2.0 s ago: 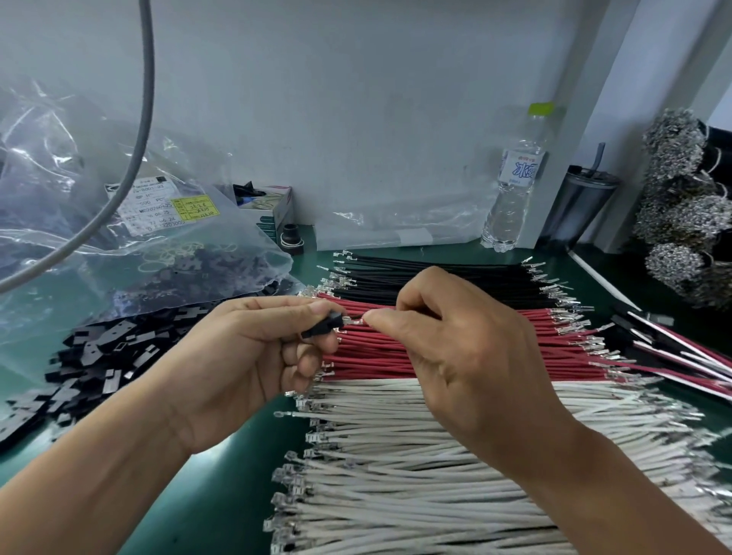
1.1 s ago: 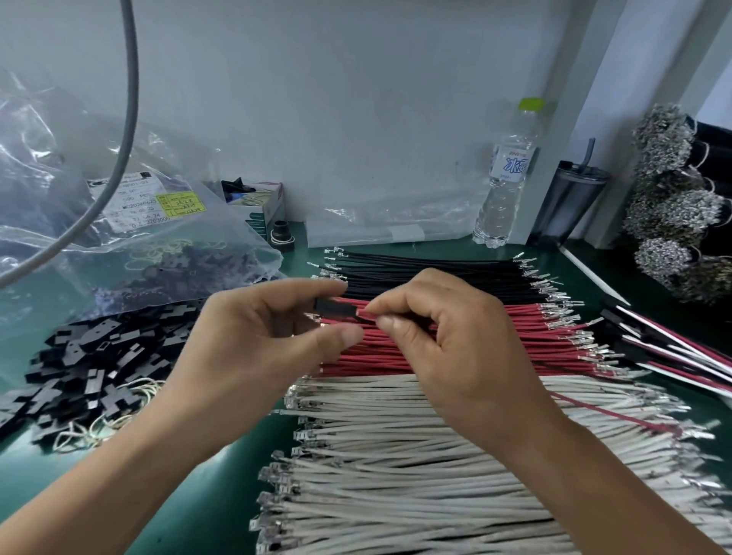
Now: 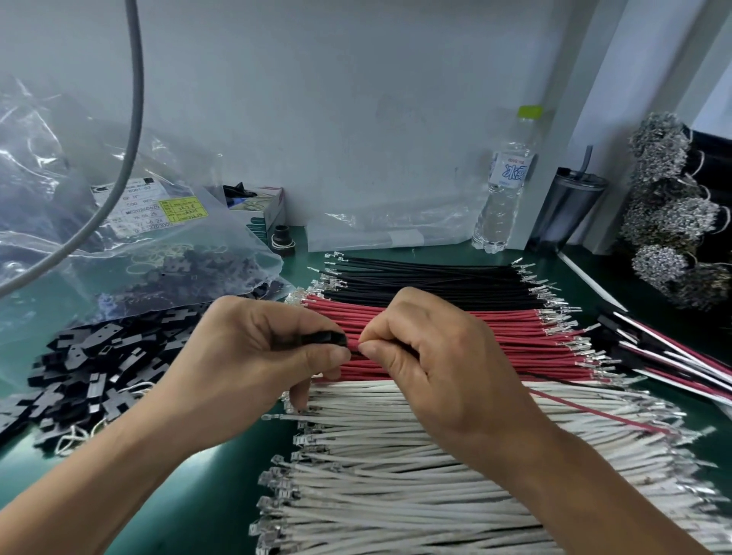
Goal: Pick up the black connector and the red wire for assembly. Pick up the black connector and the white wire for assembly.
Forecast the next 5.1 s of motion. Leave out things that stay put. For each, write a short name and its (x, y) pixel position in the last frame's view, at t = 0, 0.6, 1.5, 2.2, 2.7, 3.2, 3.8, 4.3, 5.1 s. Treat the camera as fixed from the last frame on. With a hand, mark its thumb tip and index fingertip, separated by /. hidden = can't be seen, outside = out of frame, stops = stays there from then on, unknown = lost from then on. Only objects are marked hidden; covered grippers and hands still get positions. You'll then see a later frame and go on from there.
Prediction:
black connector: (325, 339) (311, 325) (313, 326) (317, 326) (324, 328) (319, 327) (603, 173) hidden hidden
red wire: (549, 396) (447, 336) hidden hidden hidden hidden (717, 219) hidden hidden
black wire: hidden (469, 352) hidden (359, 343) hidden hidden (700, 219) hidden hidden
white wire: hidden hidden (358, 334) (358, 330) (356, 327) (348, 331) (692, 209) hidden hidden
left hand: (346, 359)/(346, 351) (332, 342)/(332, 320) (334, 352)/(335, 323) (338, 354)/(342, 325) (347, 351)/(348, 326) (341, 353)/(347, 329) (249, 307)/(256, 288) (267, 320)/(271, 302) (278, 321)/(286, 313)
right hand: (364, 335)/(365, 346) (334, 461)/(344, 439) (376, 338)/(368, 344) (378, 322)/(376, 333) (371, 322)/(374, 329) (362, 317)/(370, 325) (711, 219)/(704, 206) (600, 307)/(585, 273) (394, 244)/(383, 250)

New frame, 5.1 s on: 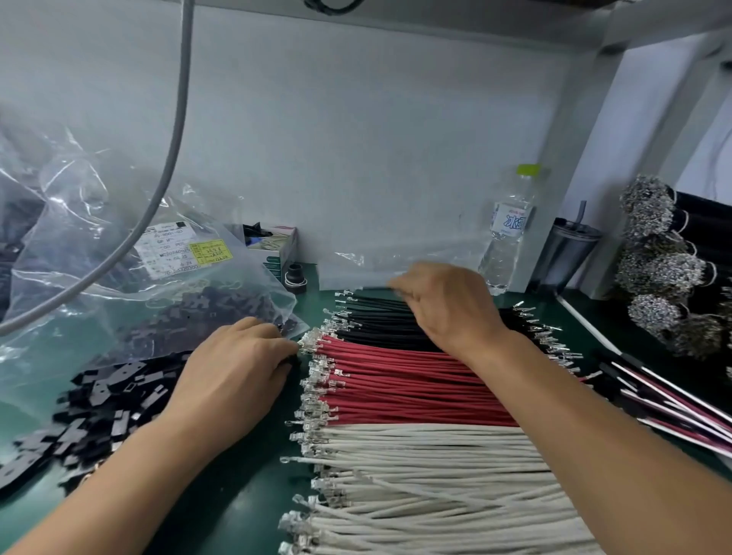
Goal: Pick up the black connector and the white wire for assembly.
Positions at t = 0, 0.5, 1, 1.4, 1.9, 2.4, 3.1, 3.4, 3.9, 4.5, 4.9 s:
black connector: hidden (275, 359) (318, 343) (351, 368) (353, 373) (358, 375) (337, 349) (321, 346) (345, 348) (348, 355) (346, 354)
black wire: hidden (418, 352) (407, 354) (395, 363) (391, 372) (386, 374) (372, 353) (373, 355) hidden hidden hidden
left hand: (293, 360)/(301, 352) (276, 381)/(278, 359) (325, 363)/(326, 330) (362, 395)/(356, 354) (369, 394)/(365, 362) (370, 395)/(368, 363) (347, 360)/(344, 334) (334, 353)/(330, 331) (335, 355)/(339, 340) (338, 348)/(351, 344) (336, 346)/(354, 347)
right hand: (405, 288)/(395, 293) (434, 356)/(431, 353) (425, 350)/(425, 352) (411, 360)/(407, 365) (404, 366)/(402, 378) (396, 370)/(394, 378) (391, 348)/(396, 350) (369, 402)/(367, 406) (413, 357)/(394, 354) (409, 351)/(393, 354) (408, 350)/(393, 355)

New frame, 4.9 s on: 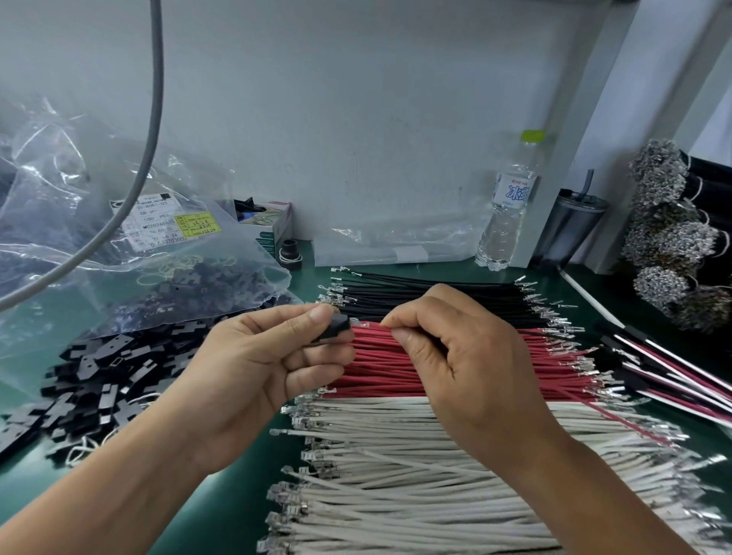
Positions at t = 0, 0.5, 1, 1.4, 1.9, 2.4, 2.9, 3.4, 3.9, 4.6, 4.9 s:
black connector: (334, 326) (348, 341) (333, 339) (338, 339) (337, 342) (346, 346) (342, 345) (347, 363) (350, 363) (410, 178) (625, 312)
black wire: hidden (567, 426) (562, 422) (596, 420) (595, 422) (580, 418) (582, 420) (570, 422) (571, 422) (487, 223) (694, 335)
red wire: (375, 326) (368, 341) (367, 348) (512, 328) (380, 352) hidden hidden hidden hidden (487, 216) (698, 331)
white wire: hidden hidden hidden hidden (387, 361) (386, 352) (384, 357) (377, 368) (377, 369) (513, 224) (699, 329)
left hand: (322, 317)/(342, 319) (347, 333)/(357, 331) (355, 355)/(355, 335) (357, 355)/(356, 334) (347, 364)/(352, 338) (357, 370)/(359, 342) (357, 369)/(359, 341) (365, 382)/(367, 357) (364, 386)/(367, 352) (279, 284)/(286, 265) (242, 324)/(257, 320)
right hand: (398, 321)/(382, 327) (387, 337)/(375, 339) (378, 345)/(378, 354) (367, 422)/(383, 403) (399, 371)/(399, 374) (401, 359)/(396, 363) (396, 372)/(392, 363) (389, 375)/(385, 373) (385, 368)/(391, 378) (529, 243)/(517, 255) outside/(712, 348)

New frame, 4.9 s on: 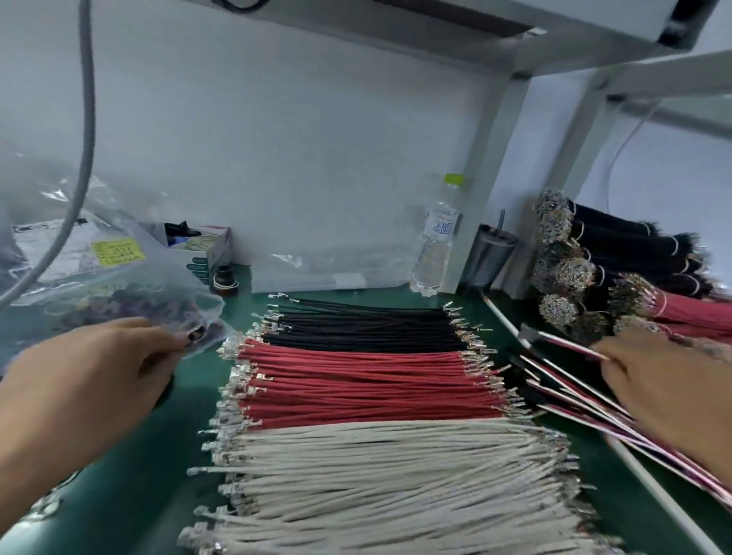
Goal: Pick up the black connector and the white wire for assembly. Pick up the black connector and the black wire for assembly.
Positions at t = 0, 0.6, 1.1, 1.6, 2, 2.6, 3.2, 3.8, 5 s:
black connector: hidden (169, 381) (190, 376) (192, 367) (194, 359) (219, 353) (268, 378) (267, 391) (230, 346)
black wire: hidden hidden hidden (438, 273) (339, 369) (331, 365) (320, 367) (309, 389) (376, 349)
left hand: (165, 355)/(182, 351) (179, 382)/(174, 382) (192, 372)/(186, 382) (176, 380)/(210, 378) (203, 365)/(231, 345) (237, 362)/(257, 344) (292, 396)/(289, 367) (290, 415)/(297, 385) (249, 354)/(246, 336)
right hand: (604, 360)/(591, 363) (371, 330)/(353, 330) (325, 318)/(319, 320) (356, 290)/(325, 283) (357, 370)/(350, 365) (352, 368)/(342, 356) (342, 367)/(331, 366) (322, 384)/(312, 386) (300, 392)/(290, 393)

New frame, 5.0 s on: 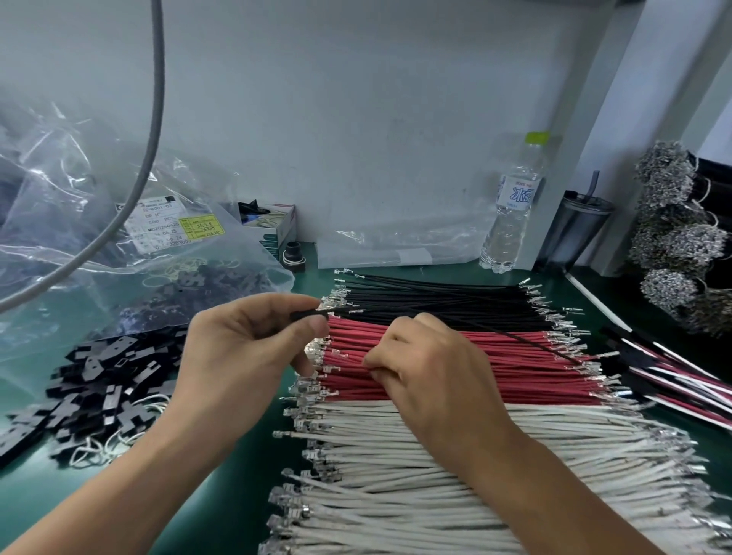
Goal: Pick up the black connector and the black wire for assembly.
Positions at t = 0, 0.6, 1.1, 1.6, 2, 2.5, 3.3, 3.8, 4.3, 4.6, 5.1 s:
black connector: (307, 316) (339, 324) (351, 338) (350, 359) (348, 354) (329, 338) (321, 332) (328, 334) (331, 334) (331, 337) (337, 358)
black wire: (457, 324) (401, 319) (392, 328) hidden hidden hidden hidden hidden hidden hidden hidden
red wire: hidden (394, 339) (393, 339) (376, 356) (381, 354) (382, 339) hidden hidden hidden hidden hidden
white wire: hidden hidden hidden hidden hidden hidden (396, 320) (379, 342) (387, 338) (383, 341) (371, 360)
left hand: (325, 325)/(322, 307) (329, 332)/(339, 322) (348, 339)/(354, 336) (364, 363)/(360, 359) (363, 370)/(371, 341) (345, 352)/(348, 327) (329, 352)/(332, 323) (339, 356)/(339, 325) (342, 357)/(342, 330) (344, 362)/(343, 335) (351, 383)/(354, 349)
right hand: (373, 366)/(363, 366) (408, 344)/(405, 346) (409, 337)/(405, 348) (403, 341)/(404, 351) (395, 344)/(393, 352) (373, 391)/(378, 389) (423, 325)/(393, 322) (404, 340)/(399, 347) (417, 330)/(413, 338) (413, 330)/(412, 338) (391, 353)/(389, 361)

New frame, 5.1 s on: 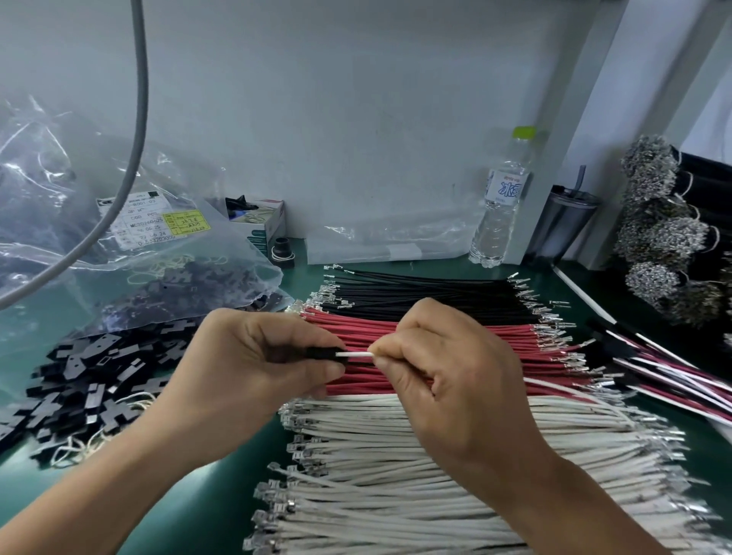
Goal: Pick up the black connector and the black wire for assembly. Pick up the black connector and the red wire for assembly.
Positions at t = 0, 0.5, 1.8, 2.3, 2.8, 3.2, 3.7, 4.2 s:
black connector: hidden hidden hidden hidden (271, 309) (325, 338) stops
black wire: hidden hidden hidden hidden (384, 279) (380, 332) (381, 340) (384, 333)

